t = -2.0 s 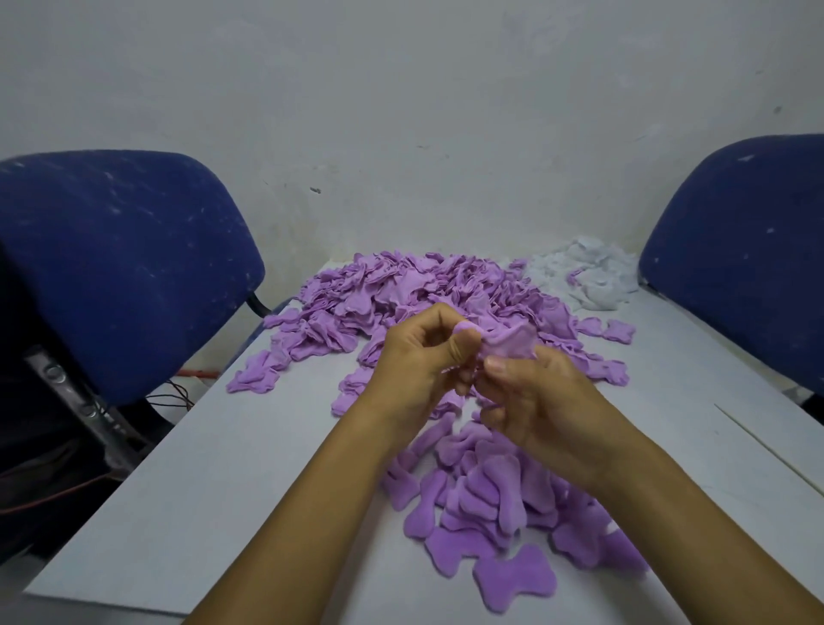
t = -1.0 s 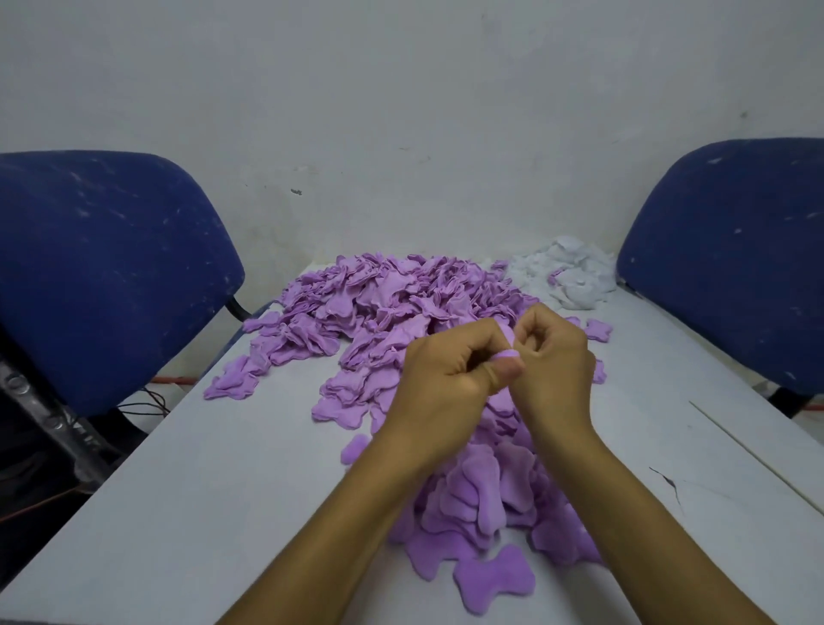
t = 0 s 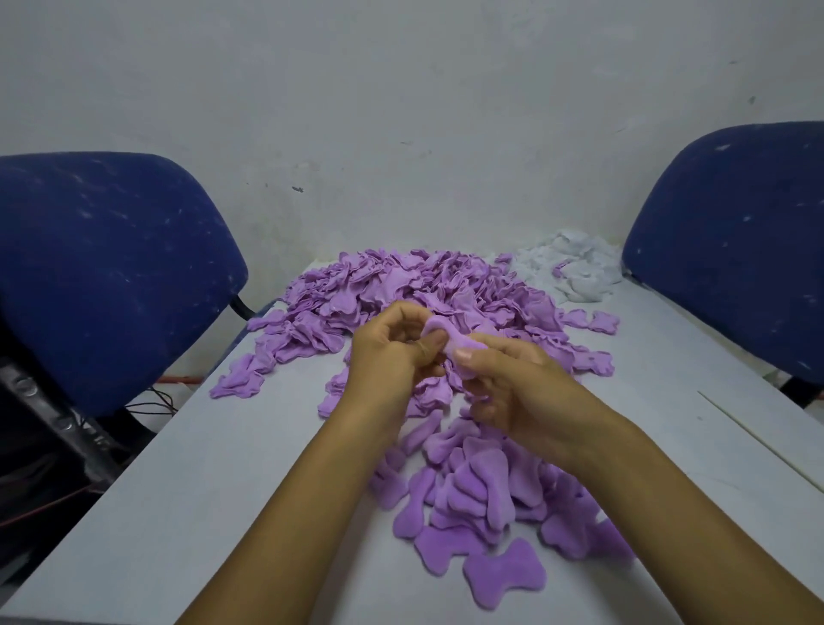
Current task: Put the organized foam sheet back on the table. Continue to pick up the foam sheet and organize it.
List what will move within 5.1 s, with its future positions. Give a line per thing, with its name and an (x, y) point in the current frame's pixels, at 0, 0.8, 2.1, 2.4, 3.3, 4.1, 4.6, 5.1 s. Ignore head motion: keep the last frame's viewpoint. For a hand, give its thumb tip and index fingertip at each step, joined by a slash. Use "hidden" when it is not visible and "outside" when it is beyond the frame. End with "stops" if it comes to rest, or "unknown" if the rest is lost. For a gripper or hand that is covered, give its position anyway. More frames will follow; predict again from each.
purple bone-shaped foam piece: hidden hidden hidden hidden hidden (439, 327) (440, 358) (465, 363)
left hand: (442, 338)/(439, 329) (444, 307)/(435, 313) (443, 334)/(439, 337) (442, 332)/(440, 331) (385, 334)/(396, 342) (433, 328)/(425, 328) (439, 329)/(426, 338) (465, 332)/(469, 341)
right hand: (445, 356)/(449, 360) (442, 332)/(443, 365) (443, 332)/(429, 348) (462, 336)/(463, 325) (444, 376)/(439, 362) (443, 344)/(453, 316) (460, 369)/(436, 354) (457, 359)/(483, 392)

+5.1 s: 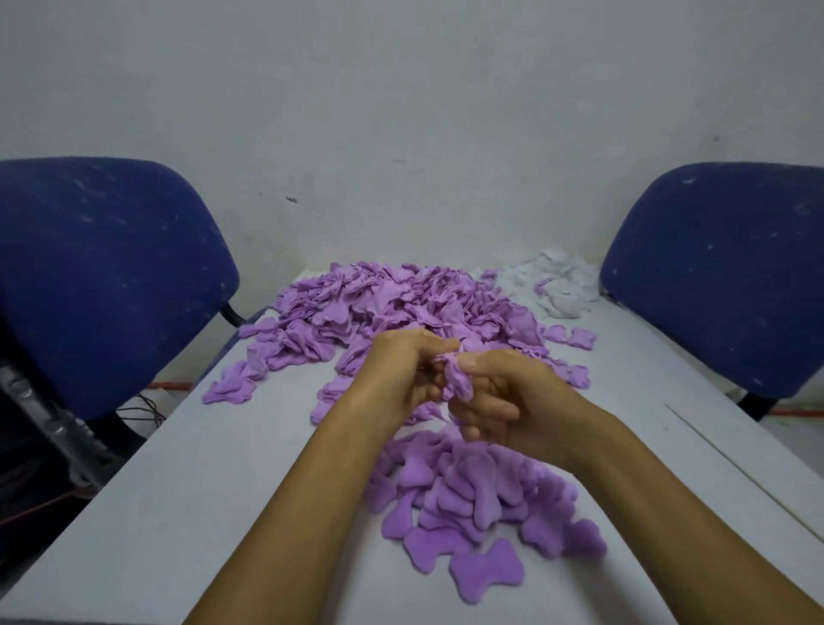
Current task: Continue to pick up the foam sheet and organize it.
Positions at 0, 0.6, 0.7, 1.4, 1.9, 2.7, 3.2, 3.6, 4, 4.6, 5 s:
purple bone-shaped foam piece: (456, 372) (451, 360) (461, 358) (484, 383) (503, 355) (472, 335) (513, 353) (460, 340) (478, 348) stops
left hand: (455, 344)/(459, 353) (453, 346)/(453, 349) (460, 348)/(456, 352) (474, 362)/(488, 360) (476, 323)/(486, 346) (467, 332)/(467, 338) (503, 342)/(497, 344) (447, 333)/(446, 337) (459, 336)/(456, 354) (473, 369)/(459, 346) (460, 349)/(466, 343)
right hand: (449, 369)/(472, 399) (460, 367)/(464, 373) (467, 364)/(473, 374) (469, 370)/(497, 368) (473, 359)/(479, 352) (479, 351)/(485, 358) (507, 343)/(541, 359) (477, 344)/(469, 333) (489, 352)/(494, 353) (487, 353)/(490, 355) (492, 350)/(486, 337)

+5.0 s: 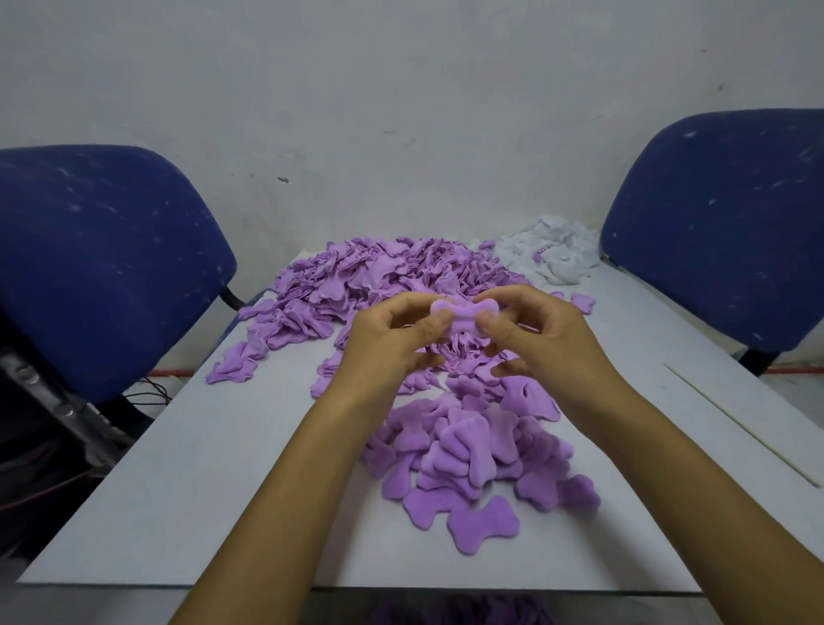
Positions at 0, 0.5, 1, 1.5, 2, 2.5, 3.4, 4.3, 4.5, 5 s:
purple bone-shaped foam piece: (463, 313) (514, 555) hidden hidden hidden hidden hidden hidden hidden hidden
purple bone-shaped foam piece: hidden hidden hidden (472, 327) (459, 321) (446, 303) (477, 324) (453, 312) (442, 309) (457, 316)
left hand: (449, 314)/(454, 308) (420, 284)/(446, 292) (437, 333)/(448, 328) (477, 333)/(466, 334) (449, 307)/(454, 310) (439, 292)/(439, 299) (458, 311)/(459, 323) (445, 306)/(439, 311) (435, 290)/(426, 301) (456, 310)/(452, 323)
right hand: (480, 313)/(474, 301) (514, 265)/(486, 286) (487, 362)/(463, 348) (471, 334)/(475, 326) (457, 319)/(449, 323) (461, 304)/(460, 316) (466, 320)/(490, 303) (439, 326)/(434, 328) (456, 292)/(443, 325) (464, 327)/(473, 333)

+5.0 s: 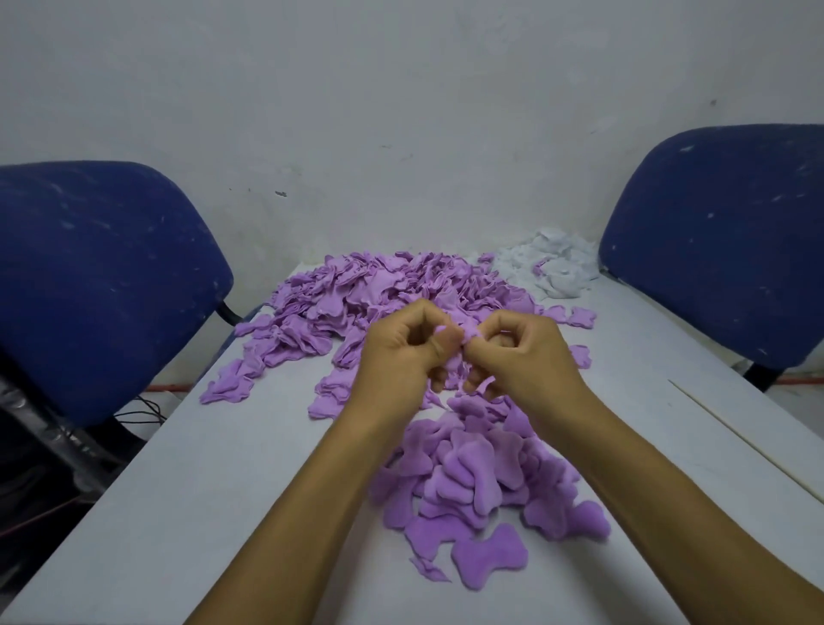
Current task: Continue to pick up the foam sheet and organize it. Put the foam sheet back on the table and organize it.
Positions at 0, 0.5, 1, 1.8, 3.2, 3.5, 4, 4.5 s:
purple bone-shaped foam piece: (460, 336) (480, 354) (454, 317) (476, 335) (460, 314) (453, 325) (469, 323) (472, 329)
left hand: (459, 331)/(455, 345) (469, 334)/(476, 329) (450, 325)/(438, 302) (483, 350)/(470, 365) (453, 320)/(456, 308) (428, 317)/(431, 318) (468, 333)/(464, 314) (468, 365)/(473, 342)
right hand: (466, 347)/(476, 353) (470, 341)/(503, 343) (468, 320)/(467, 305) (478, 326)/(479, 327) (476, 308)/(471, 302) (478, 307)/(474, 308) (475, 328)/(477, 311) (461, 342)/(461, 330)

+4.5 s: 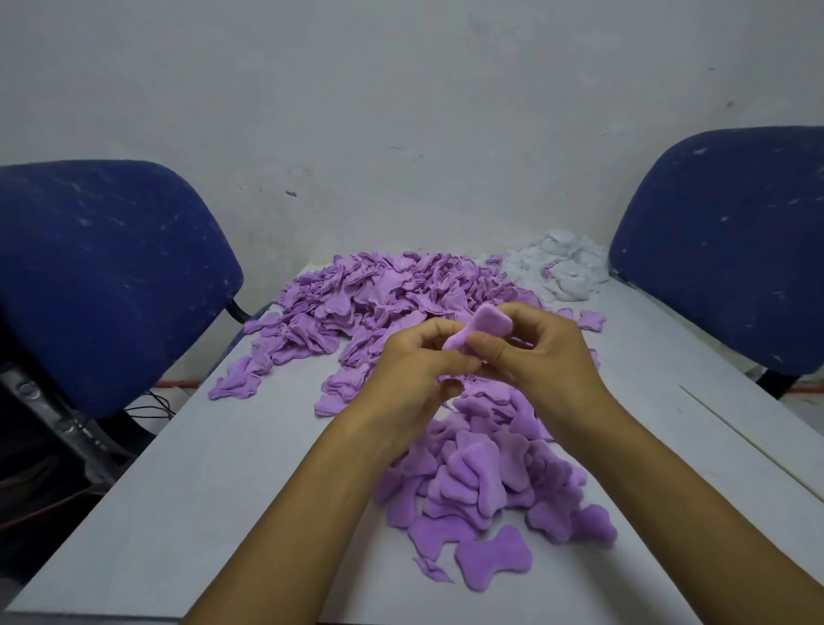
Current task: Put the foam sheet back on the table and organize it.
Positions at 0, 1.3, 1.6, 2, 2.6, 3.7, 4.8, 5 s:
purple bone-shaped foam piece: (479, 329) (487, 323) (500, 327) (492, 318) (470, 321) hidden hidden hidden
left hand: (474, 365)/(479, 342) (485, 335)/(486, 351) (492, 342)/(505, 350) (490, 340)/(492, 347) (470, 334)/(454, 327) (402, 358)/(417, 352) (452, 342)/(453, 337) (456, 340)/(456, 340)
right hand: (467, 342)/(468, 330) (486, 317)/(485, 318) (495, 315)/(491, 314) (494, 314)/(490, 315) (479, 322)/(485, 320) (442, 358)/(436, 359) (464, 345)/(475, 355) (457, 342)/(457, 344)

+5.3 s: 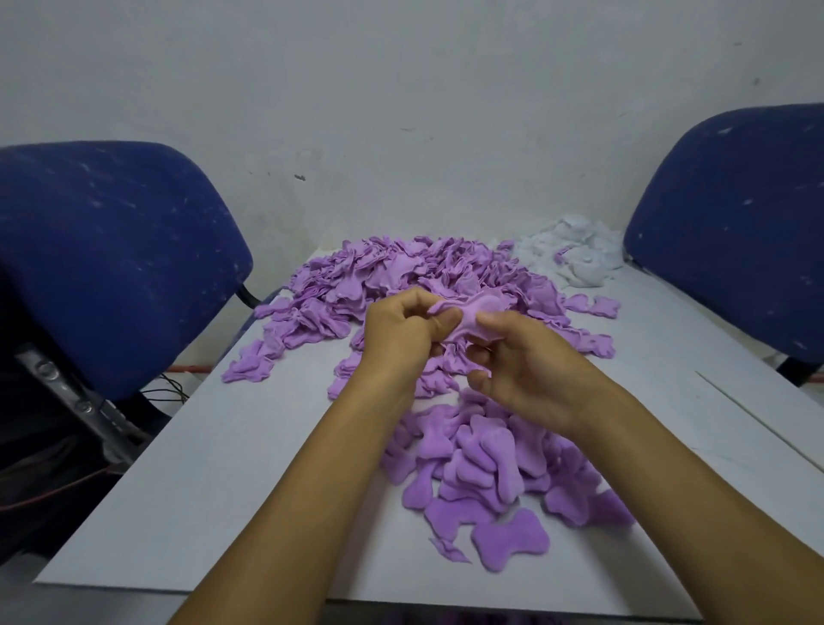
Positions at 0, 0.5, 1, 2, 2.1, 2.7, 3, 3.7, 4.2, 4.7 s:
purple bone-shaped foam piece: (471, 316) (463, 310) (485, 323) (471, 318) (467, 316) (461, 317) (492, 308) (444, 318) (466, 323) (482, 323)
left hand: (452, 317)/(452, 315) (450, 310)/(452, 312) (495, 336)/(498, 337) (463, 310)/(464, 321) (452, 312)/(452, 316) (455, 299)/(448, 312) (495, 318)/(483, 334) (438, 309)/(429, 296) (470, 342)/(474, 331) (476, 287)/(481, 347)
right hand: (468, 320)/(470, 323) (465, 321)/(466, 326) (504, 331)/(516, 332) (454, 328)/(457, 318) (454, 332)/(451, 326) (459, 326)/(469, 335) (504, 316)/(520, 324) (467, 324)/(450, 305) (476, 314)/(473, 302) (493, 300)/(492, 300)

